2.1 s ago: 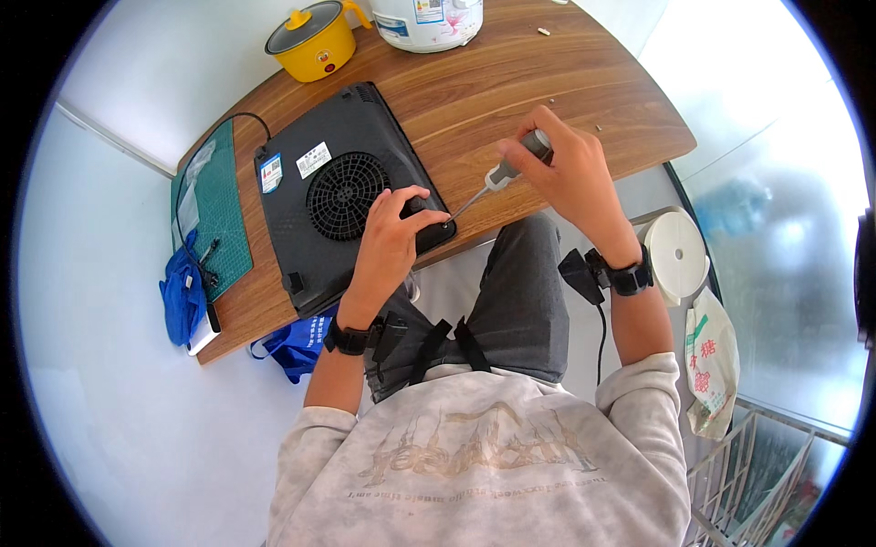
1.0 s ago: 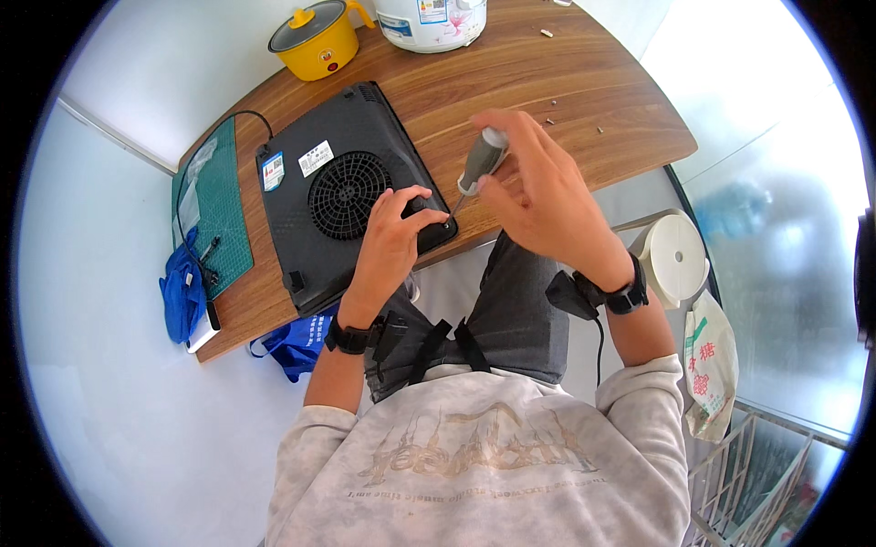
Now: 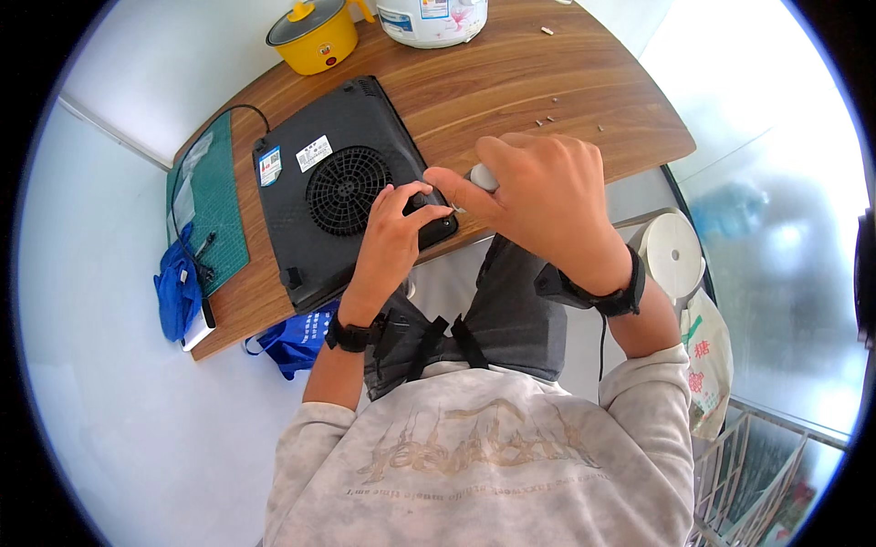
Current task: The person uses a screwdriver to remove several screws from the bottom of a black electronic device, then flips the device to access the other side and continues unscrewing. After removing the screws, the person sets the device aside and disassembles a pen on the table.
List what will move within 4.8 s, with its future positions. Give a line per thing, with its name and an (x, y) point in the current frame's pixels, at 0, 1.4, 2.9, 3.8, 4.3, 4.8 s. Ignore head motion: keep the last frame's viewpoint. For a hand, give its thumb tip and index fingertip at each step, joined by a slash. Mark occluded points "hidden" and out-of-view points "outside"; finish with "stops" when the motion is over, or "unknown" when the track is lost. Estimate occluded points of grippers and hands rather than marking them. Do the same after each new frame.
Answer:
gray-handled screwdriver: (479, 181) (498, 182) (462, 213) (454, 178) (481, 168) (490, 179)
right hand: (439, 189)/(503, 180) (519, 187)/(505, 167) (428, 236)/(469, 194) (457, 198)/(444, 159) (492, 161)/(490, 121) (519, 177)/(501, 141)

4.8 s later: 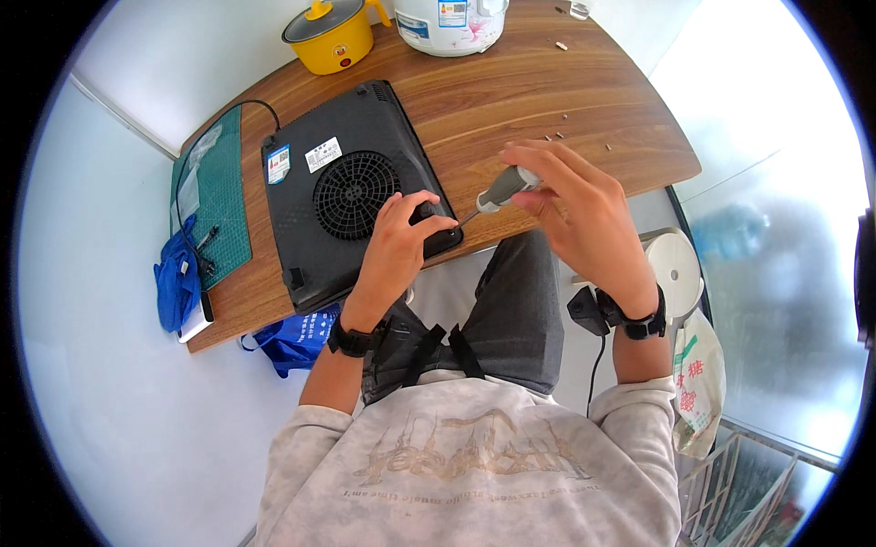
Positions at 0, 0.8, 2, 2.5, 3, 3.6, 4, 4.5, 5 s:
black induction cooker: (356, 194) (356, 194) (356, 194) (356, 194) (352, 189) (351, 181) (359, 167) (368, 159) (373, 163)
gray-handled screwdriver: (498, 194) (477, 204) (618, 199) (628, 143) (573, 134) (588, 133) (548, 201) (457, 253) (451, 260)
left hand: (417, 231)/(449, 222) (416, 230)/(447, 223) (428, 214)/(434, 206) (426, 226)/(428, 205) (308, 300)/(306, 264) (339, 276)/(335, 243) (390, 253)/(379, 216) (414, 238)/(401, 199) (419, 239)/(404, 200)
right hand: (527, 194)/(511, 158) (487, 212)/(486, 179) (629, 187)/(642, 194) (608, 144)/(615, 141) (566, 135)/(567, 128) (573, 137)/(576, 127) (522, 207)/(523, 201) (437, 250)/(434, 242) (438, 248)/(430, 240)

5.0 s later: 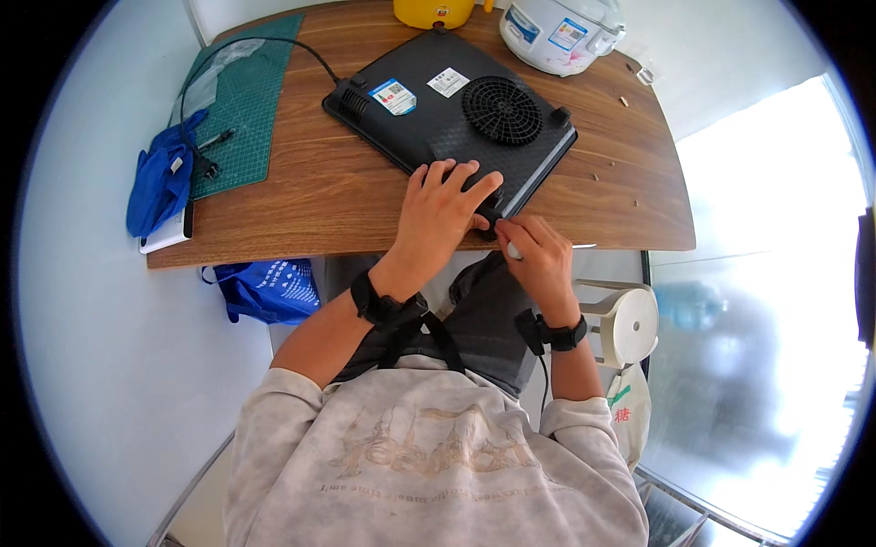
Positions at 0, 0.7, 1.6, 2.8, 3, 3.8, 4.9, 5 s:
gray-handled screwdriver: (515, 252) (508, 254) (509, 261) (585, 277) (588, 286) (587, 281) (593, 265) (593, 264)
left hand: (483, 220)/(494, 177) (485, 219)/(494, 177) (482, 220)/(493, 179) (504, 160)/(481, 152) (481, 116)/(473, 100) (477, 129)/(471, 97) (491, 139)/(502, 110) (492, 139)/(502, 111)
right hand: (502, 236)/(503, 226) (501, 239)/(501, 229) (503, 245)/(500, 228) (596, 272)/(607, 268) (596, 287)/(601, 273) (599, 288)/(607, 271) (605, 267)/(618, 260) (604, 267)/(618, 260)

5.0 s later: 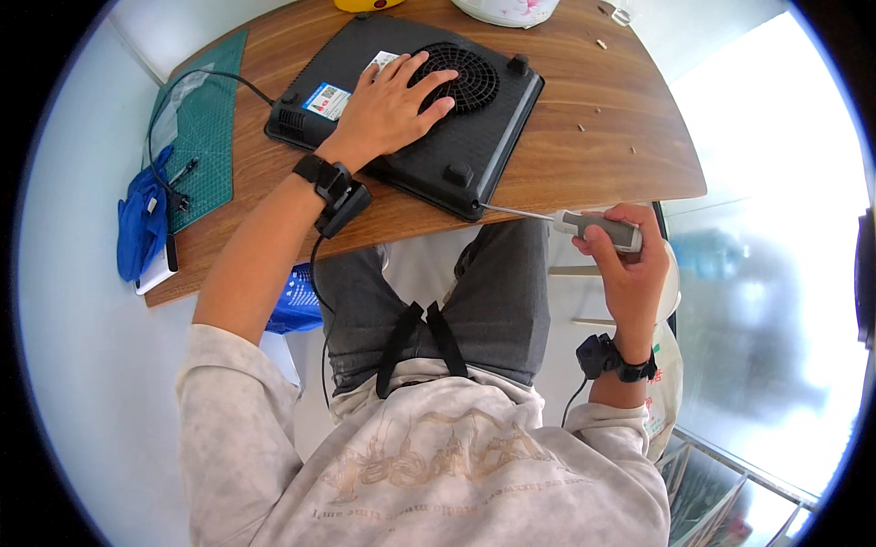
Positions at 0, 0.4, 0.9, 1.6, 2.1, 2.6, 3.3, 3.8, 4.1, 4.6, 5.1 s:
gray-handled screwdriver: (575, 224) (574, 216) (569, 186) (562, 179) (561, 189) (561, 187) (539, 199) (525, 184) (518, 167) (528, 168) (509, 158)
right hand: (588, 227)/(605, 216) (583, 215)/(608, 206) (576, 182)/(604, 161) (572, 185)/(583, 151) (586, 198)/(586, 160) (601, 191)/(598, 141) (545, 204)/(577, 172) (535, 169)/(548, 140) (548, 168)/(540, 111) (529, 139)/(568, 121) (514, 148)/(521, 109)

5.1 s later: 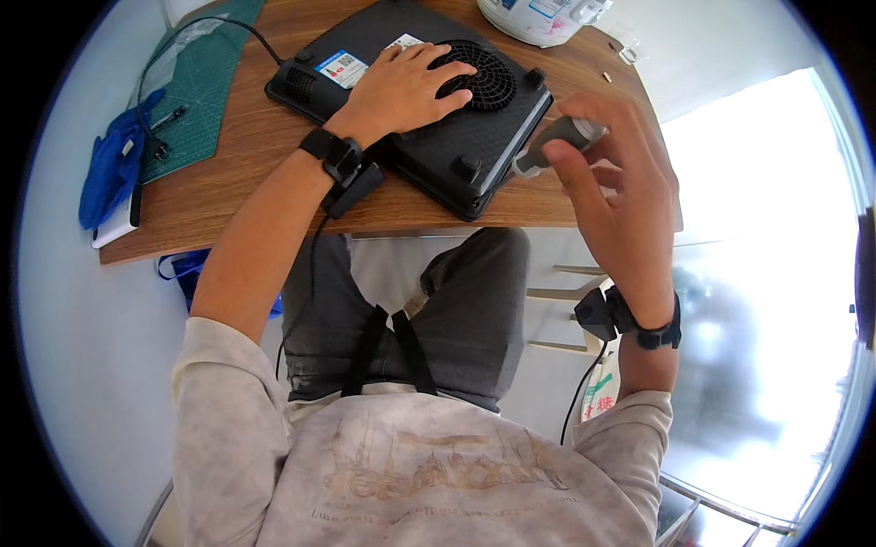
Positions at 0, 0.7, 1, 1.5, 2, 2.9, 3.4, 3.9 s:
gray-handled screwdriver: (541, 155) (542, 168) (534, 154) (540, 158) (535, 149) (554, 158) (560, 162) (619, 197)
right hand: (548, 145)/(561, 109) (530, 134)/(578, 137) (530, 123)/(550, 100) (559, 137)/(575, 116) (540, 126)/(551, 92) (587, 150)/(567, 109) (567, 172)/(569, 130) (634, 183)/(638, 164)

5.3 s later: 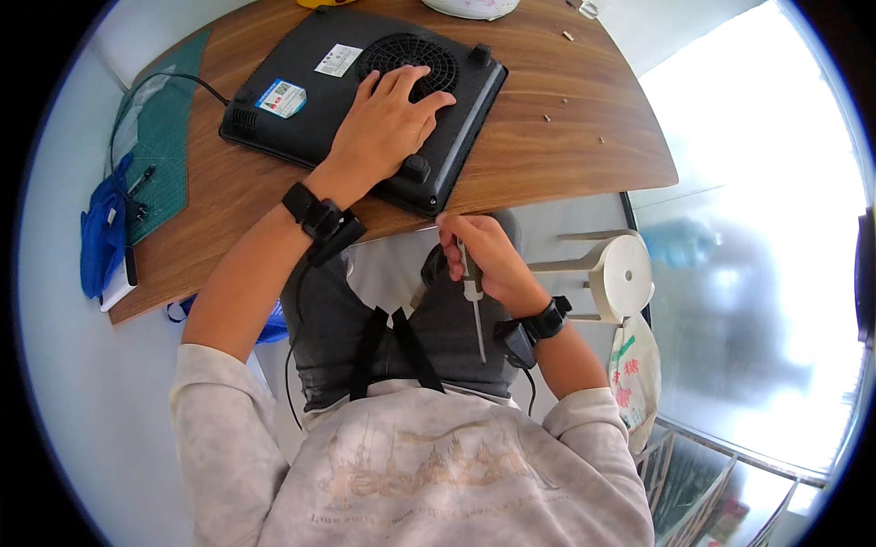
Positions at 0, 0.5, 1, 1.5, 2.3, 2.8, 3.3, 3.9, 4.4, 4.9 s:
gray-handled screwdriver: (471, 283) (532, 225) (517, 164) (513, 154) (519, 152) (520, 153) (517, 155) (472, 162) (450, 170) (465, 160)
right hand: (441, 224)/(444, 245) (527, 220)/(544, 182) (514, 166)/(543, 115) (508, 147)/(541, 100) (521, 141)/(551, 100) (519, 142)/(554, 102) (513, 147)/(547, 105) (490, 152)/(497, 106) (466, 175)/(457, 123) (431, 172)/(449, 126)

